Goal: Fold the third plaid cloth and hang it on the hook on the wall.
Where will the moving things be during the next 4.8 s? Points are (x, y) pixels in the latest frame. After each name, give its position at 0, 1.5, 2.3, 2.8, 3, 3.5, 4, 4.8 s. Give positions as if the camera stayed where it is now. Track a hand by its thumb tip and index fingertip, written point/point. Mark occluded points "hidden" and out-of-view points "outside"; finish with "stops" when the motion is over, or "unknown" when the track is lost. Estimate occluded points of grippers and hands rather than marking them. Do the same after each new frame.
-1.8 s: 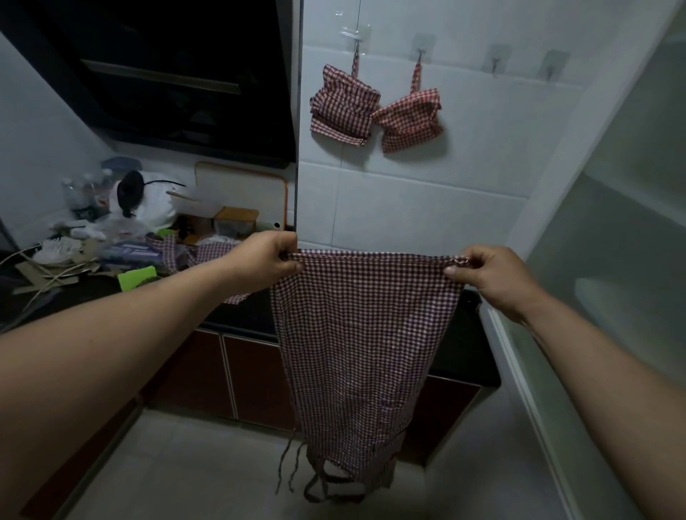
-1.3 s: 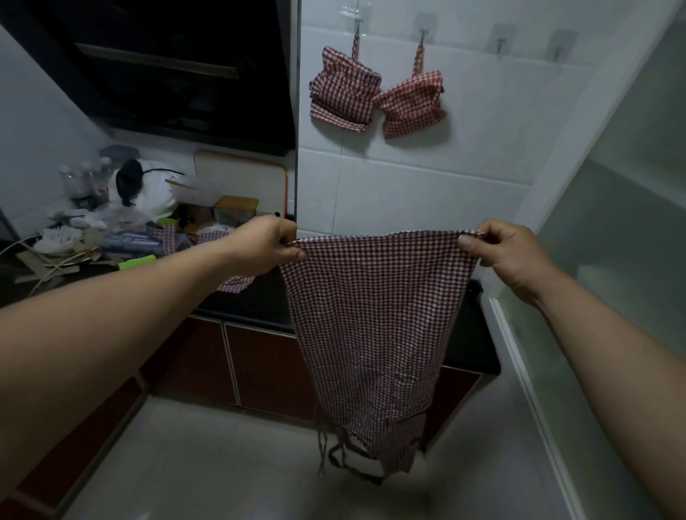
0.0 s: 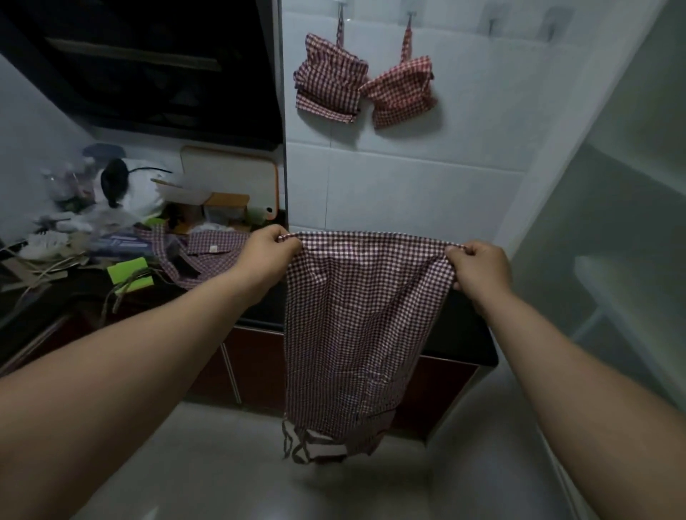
red-and-white plaid apron: (354, 332) (367, 328) (363, 331) (335, 302) (330, 302) (344, 313) (342, 312) (328, 293)
left hand: (299, 239)/(299, 247) (391, 219)/(389, 221) (378, 217)/(369, 217) (337, 201)/(332, 205) (328, 206)/(322, 209) (323, 204)/(316, 207) (342, 208)/(336, 210) (318, 238)/(308, 230)
right hand: (446, 247)/(449, 266) (384, 207)/(369, 211) (388, 207)/(368, 224) (387, 249)/(391, 238) (397, 220)/(413, 217) (379, 225)/(391, 217) (346, 230)/(356, 215) (333, 190)/(342, 192)

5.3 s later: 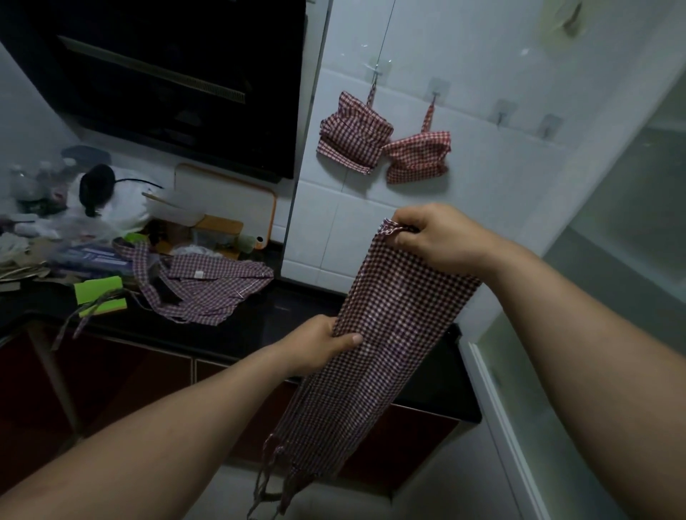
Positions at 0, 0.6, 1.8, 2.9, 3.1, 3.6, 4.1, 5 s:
red-and-white plaid apron: (370, 354) (380, 342) (369, 336) (372, 339) (374, 326) (365, 326) (346, 322) (339, 335)
left hand: (361, 334)/(366, 341) (338, 377)/(334, 382) (346, 313)/(327, 305) (364, 344)/(363, 329) (334, 345)/(332, 327) (282, 324)/(276, 320) (284, 327)/(290, 318) (307, 331)/(303, 318)
right hand: (391, 238)/(398, 244) (476, 214)/(474, 220) (448, 341)/(447, 349) (408, 350)/(415, 340) (364, 338)/(365, 338) (332, 341)/(336, 332) (302, 330)/(303, 322) (342, 297)/(341, 307)

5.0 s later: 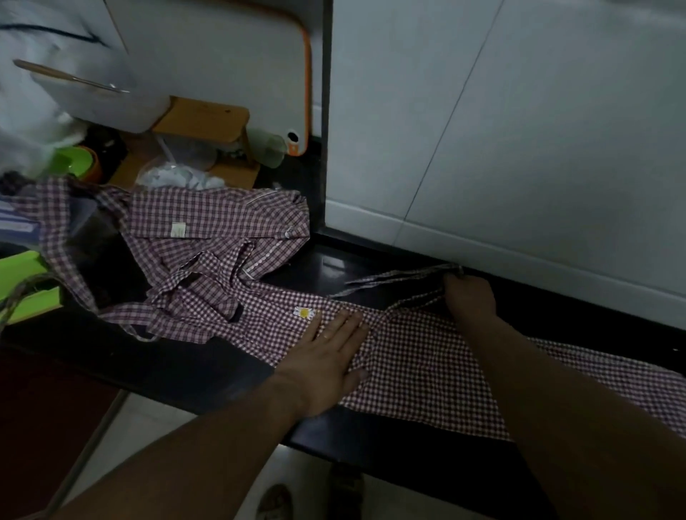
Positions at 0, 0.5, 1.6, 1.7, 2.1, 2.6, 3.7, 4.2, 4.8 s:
red-and-white plaid apron: (434, 370) (474, 379) (407, 371) (424, 373) (487, 387) (500, 385) (525, 397) (521, 389) (510, 385)
left hand: (369, 373)/(364, 323) (365, 368)/(362, 321) (253, 307)/(252, 315) (255, 304)/(251, 310) (303, 343)/(317, 310) (348, 371)/(323, 320) (346, 331)/(336, 326) (392, 361)/(390, 333) (376, 348)/(365, 346)
right hand: (448, 276)/(443, 292) (415, 301)/(420, 303) (245, 341)/(248, 312) (254, 345)/(254, 317) (412, 338)/(388, 349) (361, 364)/(358, 333) (392, 358)/(379, 342) (404, 340)/(405, 362) (394, 339)/(384, 345)

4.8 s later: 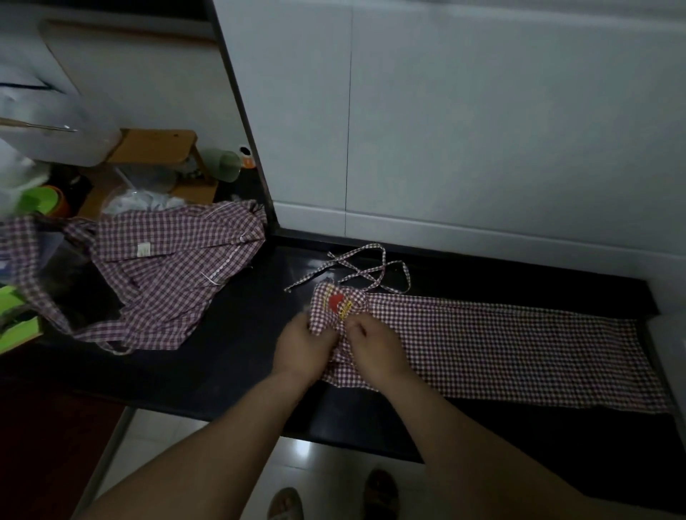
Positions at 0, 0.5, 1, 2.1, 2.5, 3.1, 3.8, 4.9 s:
red-and-white plaid apron: (456, 345) (474, 349) (490, 346) (464, 364) (457, 368) (456, 373) (465, 372) (436, 369)
left hand: (333, 330)/(323, 330) (402, 365)/(399, 335) (425, 354)/(419, 314) (421, 358)/(424, 330) (421, 373)/(420, 339) (426, 374)/(417, 325) (448, 369)/(443, 353) (425, 345)/(413, 348)
right hand: (348, 320)/(343, 327) (405, 321)/(403, 330) (434, 326)/(437, 331) (423, 334)/(405, 340) (441, 353)/(427, 363) (442, 353)/(454, 369) (470, 340)/(439, 349) (442, 358)/(435, 351)

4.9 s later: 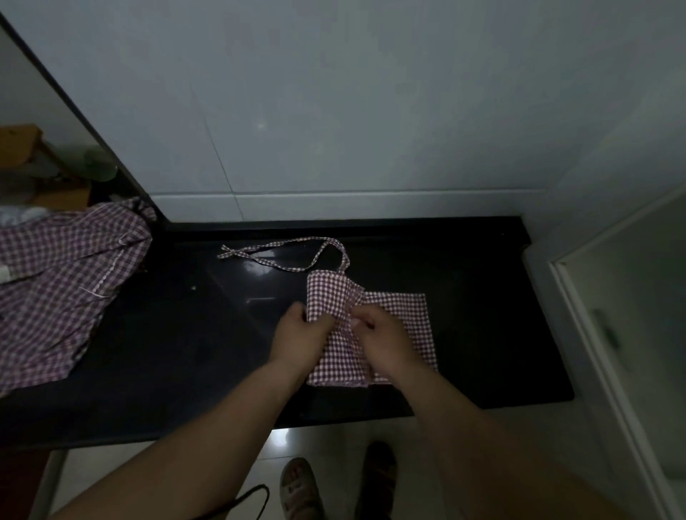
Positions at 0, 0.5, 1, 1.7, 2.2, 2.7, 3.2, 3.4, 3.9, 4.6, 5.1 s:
red-and-white plaid apron: (348, 332) (390, 338) (388, 334) (389, 349) (374, 361) (369, 369) (372, 362) (361, 346) (338, 311) (362, 325) (383, 350)
left hand: (333, 312)/(324, 318) (389, 343)/(377, 333) (404, 348)/(400, 306) (371, 324)/(360, 315) (363, 338)/(361, 318) (359, 346)/(360, 323) (355, 340)/(356, 322) (345, 323)/(343, 307) (318, 314)/(315, 302) (334, 324)/(354, 318) (374, 337)/(380, 338)
right hand: (353, 320)/(347, 316) (419, 311)/(404, 329) (406, 321)/(403, 313) (364, 279)/(368, 283) (371, 287)/(371, 292) (372, 302)/(375, 301) (335, 290)/(340, 295) (332, 278)/(330, 294) (377, 317)/(375, 324) (397, 322)/(387, 317) (436, 300)/(425, 310)

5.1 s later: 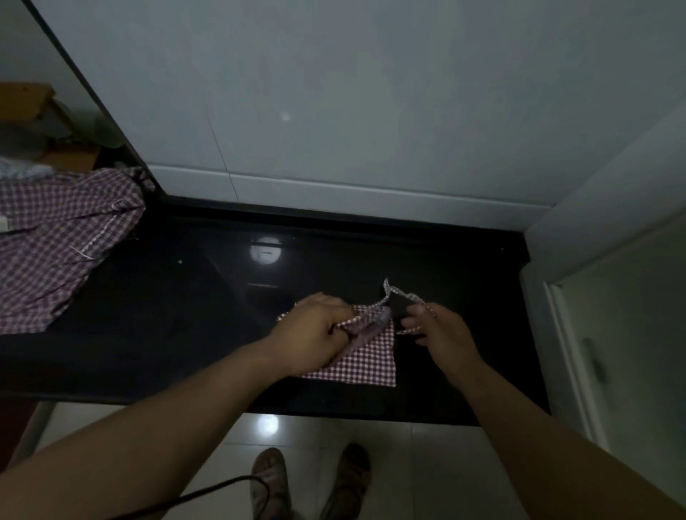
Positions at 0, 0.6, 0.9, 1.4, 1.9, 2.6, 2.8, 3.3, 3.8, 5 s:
red-and-white plaid apron: (356, 348) (359, 319) (348, 317) (351, 311) (343, 312) (350, 314) (348, 314) (344, 317) (344, 316) (319, 341)
left hand: (346, 333)/(354, 335) (378, 337)/(376, 318) (371, 336)/(376, 328) (383, 345)/(371, 312) (362, 325)/(364, 319) (372, 340)/(375, 324) (375, 327)/(375, 318) (282, 231)/(283, 244) (379, 317)/(370, 314) (382, 296)/(385, 289)
right hand: (418, 305)/(407, 314) (407, 290)/(396, 306) (371, 315)/(358, 313) (395, 297)/(390, 295) (402, 306)/(395, 309) (411, 301)/(407, 306) (398, 305)/(394, 307) (384, 322)/(392, 317) (416, 295)/(407, 298) (347, 301)/(336, 305)

